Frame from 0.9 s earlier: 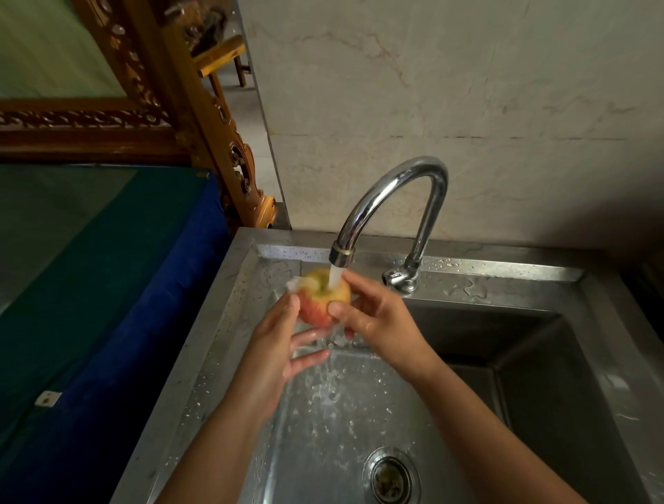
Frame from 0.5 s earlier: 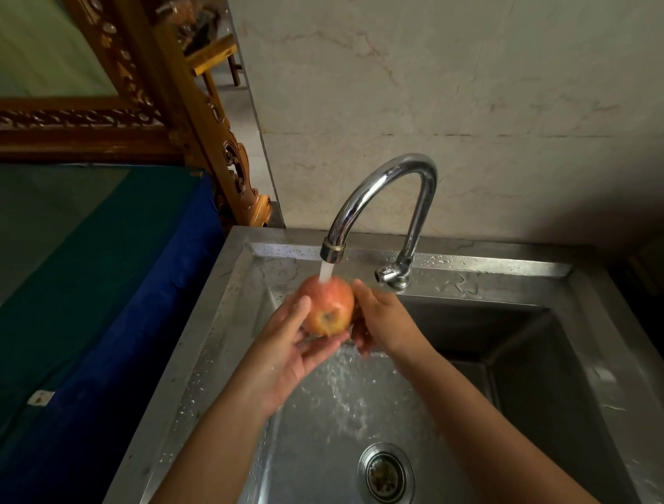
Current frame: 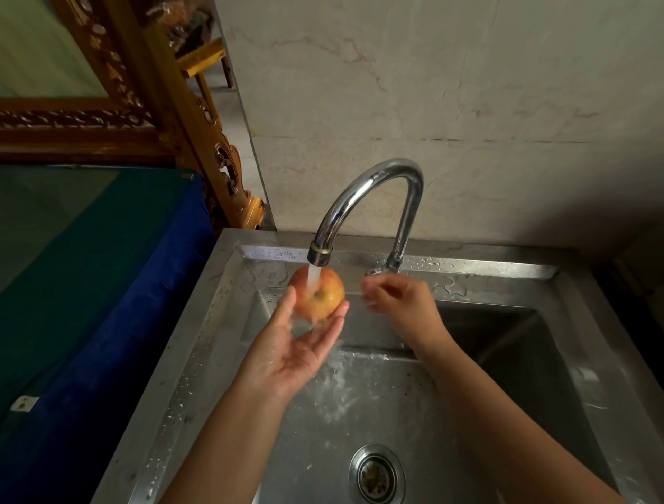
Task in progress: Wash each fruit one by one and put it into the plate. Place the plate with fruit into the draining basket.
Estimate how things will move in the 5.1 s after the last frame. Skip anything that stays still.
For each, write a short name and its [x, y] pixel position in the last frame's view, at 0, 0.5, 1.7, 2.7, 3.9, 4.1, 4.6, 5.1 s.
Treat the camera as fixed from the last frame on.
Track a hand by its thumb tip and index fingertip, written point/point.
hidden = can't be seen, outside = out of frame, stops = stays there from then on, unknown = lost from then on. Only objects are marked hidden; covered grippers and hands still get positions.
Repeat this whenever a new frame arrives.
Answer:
red-yellow apple: [316, 294] [317, 316] hidden hidden outside outside hidden hidden
left hand: [301, 283]/[323, 287] [312, 316]/[312, 305] unknown
right hand: [371, 286]/[363, 274] [386, 325]/[378, 291] unknown

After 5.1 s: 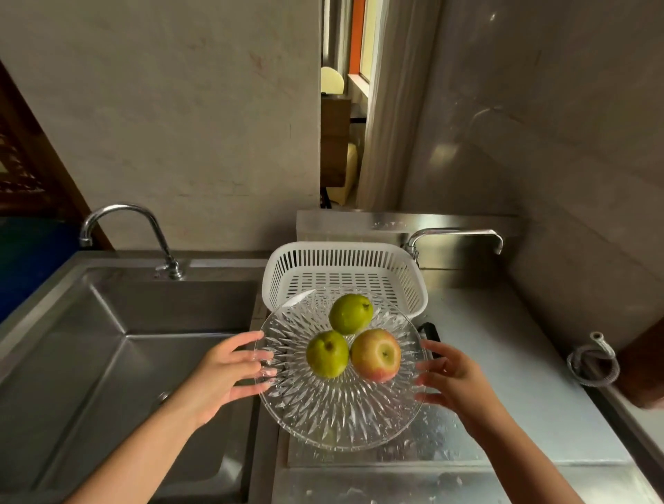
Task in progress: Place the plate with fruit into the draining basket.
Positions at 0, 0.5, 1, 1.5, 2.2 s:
red-yellow apple: [376, 355] [367, 280] [357, 276] stops
clear glass plate: [340, 371] [341, 289] [336, 283] stops
left hand: [262, 368]/[267, 335] [275, 284]/[278, 264] [281, 282]/[282, 267] [284, 284]/[285, 266] [288, 281]/[286, 267]
right hand: [421, 383]/[417, 348] [404, 299]/[401, 281] [392, 294]/[389, 277] [393, 290]/[391, 275] [387, 291]/[391, 278]

